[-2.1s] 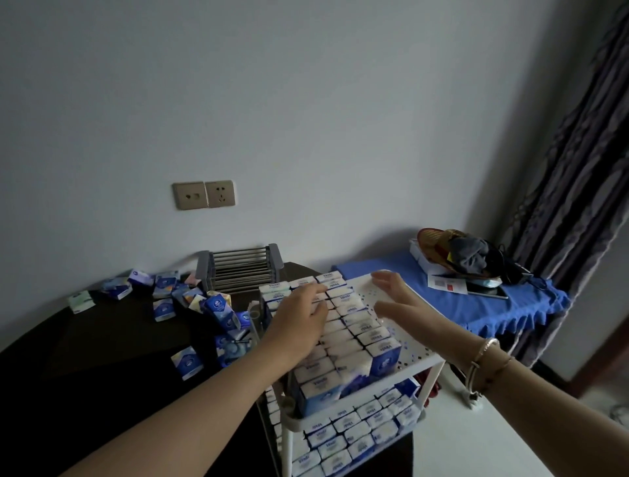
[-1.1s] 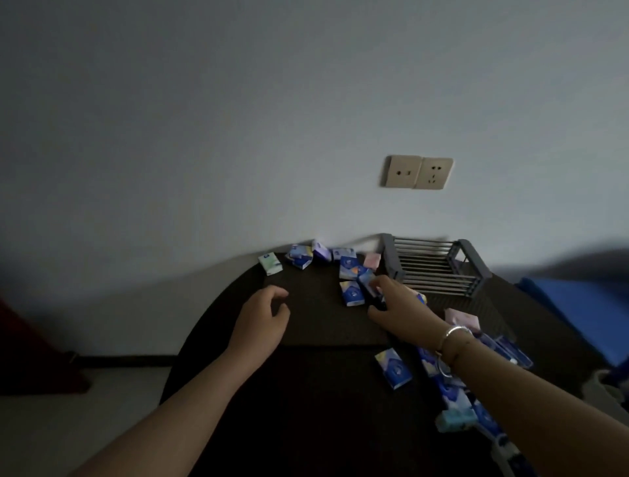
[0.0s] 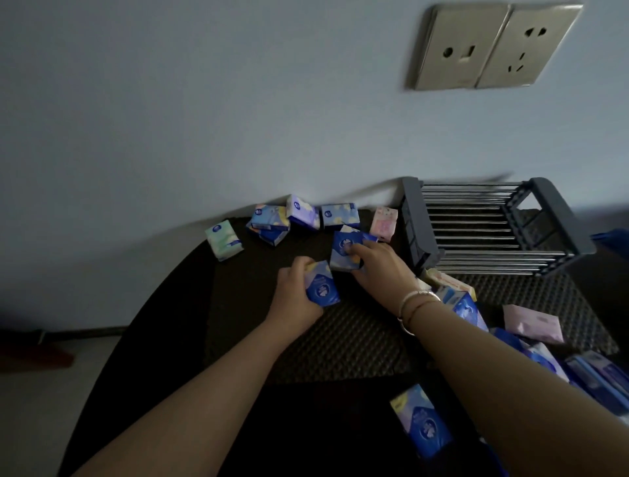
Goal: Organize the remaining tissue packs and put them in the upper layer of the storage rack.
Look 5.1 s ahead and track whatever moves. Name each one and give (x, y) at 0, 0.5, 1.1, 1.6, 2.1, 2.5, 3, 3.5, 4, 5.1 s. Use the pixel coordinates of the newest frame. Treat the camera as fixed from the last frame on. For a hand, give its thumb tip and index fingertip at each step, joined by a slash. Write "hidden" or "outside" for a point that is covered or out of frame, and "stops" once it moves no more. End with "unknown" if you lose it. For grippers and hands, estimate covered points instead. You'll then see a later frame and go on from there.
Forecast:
bunch of blue tissue packs: (322, 284) (297, 305) hidden hidden hidden hidden hidden hidden hidden hidden
left hand: (324, 308)/(316, 260) (303, 296)/(291, 272) unknown
right hand: (353, 268)/(346, 247) (316, 333)/(303, 304) unknown

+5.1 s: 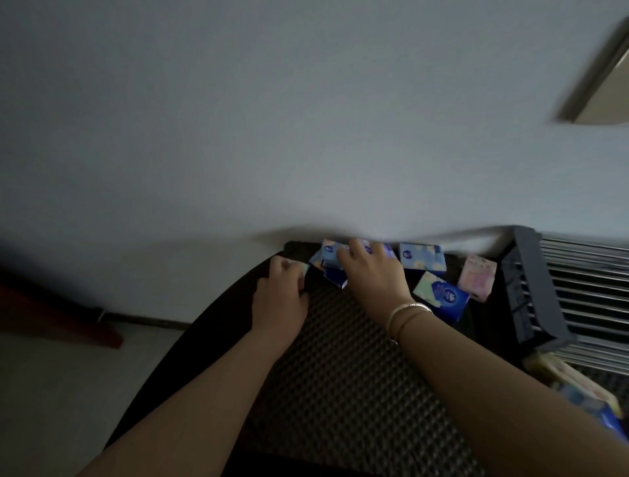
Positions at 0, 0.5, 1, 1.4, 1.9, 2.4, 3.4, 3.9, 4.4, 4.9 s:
bunch of green, blue and purple tissue packs: (336, 255) (362, 358) hidden hidden hidden hidden hidden hidden hidden hidden
left hand: (305, 289)/(300, 286) (359, 397)/(320, 307) unknown
right hand: (365, 290)/(355, 265) (376, 403)/(376, 353) unknown

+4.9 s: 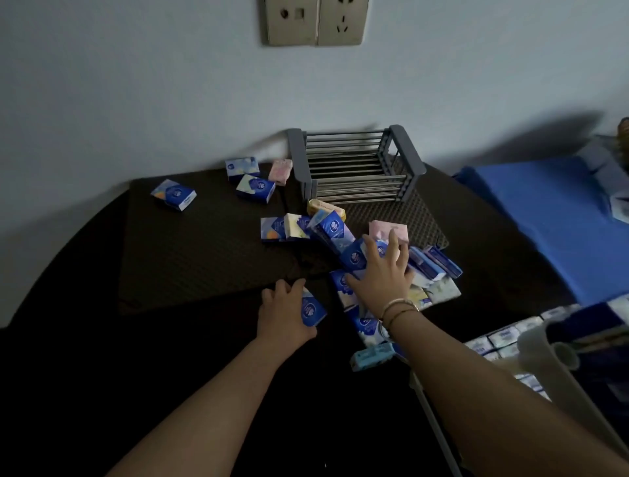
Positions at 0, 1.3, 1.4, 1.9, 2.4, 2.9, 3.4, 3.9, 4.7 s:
bunch of blue and yellow tissue packs: (310, 308) hidden hidden hidden outside outside outside stops

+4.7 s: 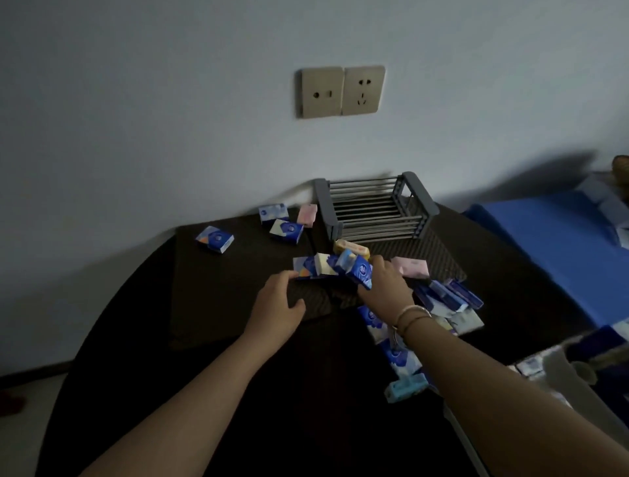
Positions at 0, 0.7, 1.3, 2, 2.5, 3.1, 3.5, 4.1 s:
pair of light blue tissue packs: (355, 268) (355, 260) (400, 311) hidden outside outside outside hidden
pair of dark blue tissue packs: (314, 266) (319, 275) (336, 286) hidden outside outside outside outside
left hand: (304, 296)/(300, 267) (308, 289)/(311, 256) (359, 319)/(322, 264) outside outside outside outside outside
right hand: (360, 285)/(369, 268) (349, 275)/(361, 252) (379, 309)/(381, 288) unknown

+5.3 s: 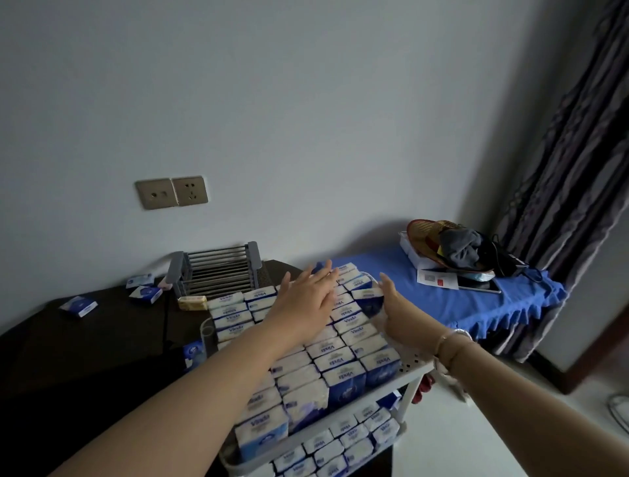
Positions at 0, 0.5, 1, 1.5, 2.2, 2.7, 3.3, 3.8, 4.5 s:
bunch of blue tissue packs: (79, 306) (79, 306) (79, 306) (79, 306) (81, 316) (116, 323) (106, 335) (83, 290) (419, 303)
left hand: (335, 287)/(339, 263) (80, 331)/(105, 296) outside (59, 322)/(54, 304) (70, 322)/(83, 298) (110, 332)/(113, 310) (100, 350)/(96, 333) (83, 317)/(76, 282) (360, 296)/(373, 280)
right hand: (388, 319)/(381, 287) (164, 297)/(153, 277) (63, 357)/(70, 351) (110, 302)/(116, 282) (126, 307)/(128, 287) (106, 341)/(117, 315) (122, 346)/(134, 329) (53, 299)/(97, 288) (412, 304)/(407, 279)

